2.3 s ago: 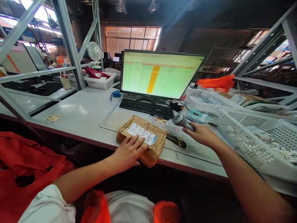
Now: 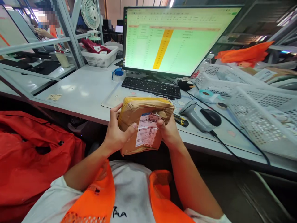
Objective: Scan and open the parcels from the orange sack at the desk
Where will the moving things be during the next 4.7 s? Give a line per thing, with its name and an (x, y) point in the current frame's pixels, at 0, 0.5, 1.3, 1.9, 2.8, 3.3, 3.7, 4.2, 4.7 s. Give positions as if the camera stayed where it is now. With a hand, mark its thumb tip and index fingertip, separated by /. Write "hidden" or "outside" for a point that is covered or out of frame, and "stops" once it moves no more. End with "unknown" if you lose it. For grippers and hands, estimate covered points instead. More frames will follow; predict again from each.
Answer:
brown parcel with yellow tape: (145, 125) (147, 120) (144, 115) (138, 101) (142, 99) (132, 104) (133, 102) (137, 100) (126, 102)
grey barcode scanner: (195, 116) (195, 116) (195, 116) (194, 113) (199, 121) (191, 109) (188, 122) (176, 125) (193, 109)
left hand: (138, 125)/(123, 105) (136, 125)/(121, 102) (136, 114)/(122, 96) (134, 105)/(117, 88) (139, 103)/(123, 88) (122, 101)/(108, 93) (127, 102)/(116, 83) (133, 101)/(125, 79) (122, 109)/(102, 94)
right hand: (157, 118)/(157, 102) (161, 110)/(163, 102) (155, 110)/(155, 99) (194, 120)/(205, 113) (193, 132)/(189, 130) (187, 116)/(190, 116) (193, 131)/(190, 128) (185, 135)/(179, 128) (191, 113)/(196, 113)

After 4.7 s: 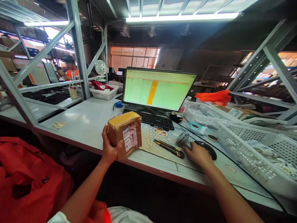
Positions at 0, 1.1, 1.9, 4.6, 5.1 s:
brown parcel with yellow tape: (125, 134) (128, 135) (136, 132) hidden (136, 144)
black and yellow utility knife: (170, 148) (170, 148) (164, 136) (191, 155) (130, 134)
left hand: (121, 141)/(105, 126) (123, 151)/(109, 132) (128, 140)/(118, 121) unknown
right hand: (185, 146)/(190, 147) (157, 131)/(157, 130) (158, 131)/(155, 124) (171, 149)/(163, 133) (128, 131)/(124, 131)

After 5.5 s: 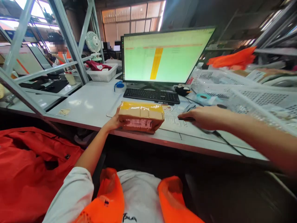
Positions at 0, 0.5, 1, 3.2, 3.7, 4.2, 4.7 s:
brown parcel with yellow tape: (141, 117) (145, 120) (152, 118) (175, 129) (197, 143) (171, 114) (154, 133)
black and yellow utility knife: (151, 119) (177, 129) stops
left hand: (130, 124)/(126, 106) (145, 119)/(145, 109) (144, 116)/(145, 115) unknown

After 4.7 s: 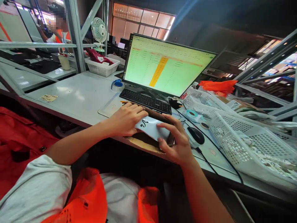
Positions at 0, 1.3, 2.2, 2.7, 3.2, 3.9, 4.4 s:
brown parcel with yellow tape: (148, 141) (181, 139) hidden hidden hidden hidden hidden
grey barcode scanner: (191, 138) (191, 138) (191, 138) (191, 138) (191, 138) (182, 123) (174, 112)
white product box: (152, 128) (108, 64) hidden hidden (128, 107) (140, 132) (140, 134)
left hand: (140, 128)/(145, 119) (95, 78)/(109, 71) unknown
right hand: (157, 138)/(155, 127) (179, 161)/(217, 149) unknown

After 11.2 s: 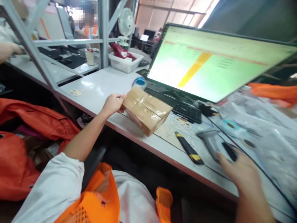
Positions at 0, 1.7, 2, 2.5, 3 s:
grey barcode scanner: (211, 142) (219, 139) (219, 141) (220, 146) (221, 150)
black and yellow utility knife: (189, 149) (189, 149) (189, 149) (189, 149) (183, 141)
right hand: (218, 150)/(232, 149) (214, 135)/(220, 137) (189, 116)/(192, 111) (182, 113)/(185, 111) (183, 140)/(182, 134)

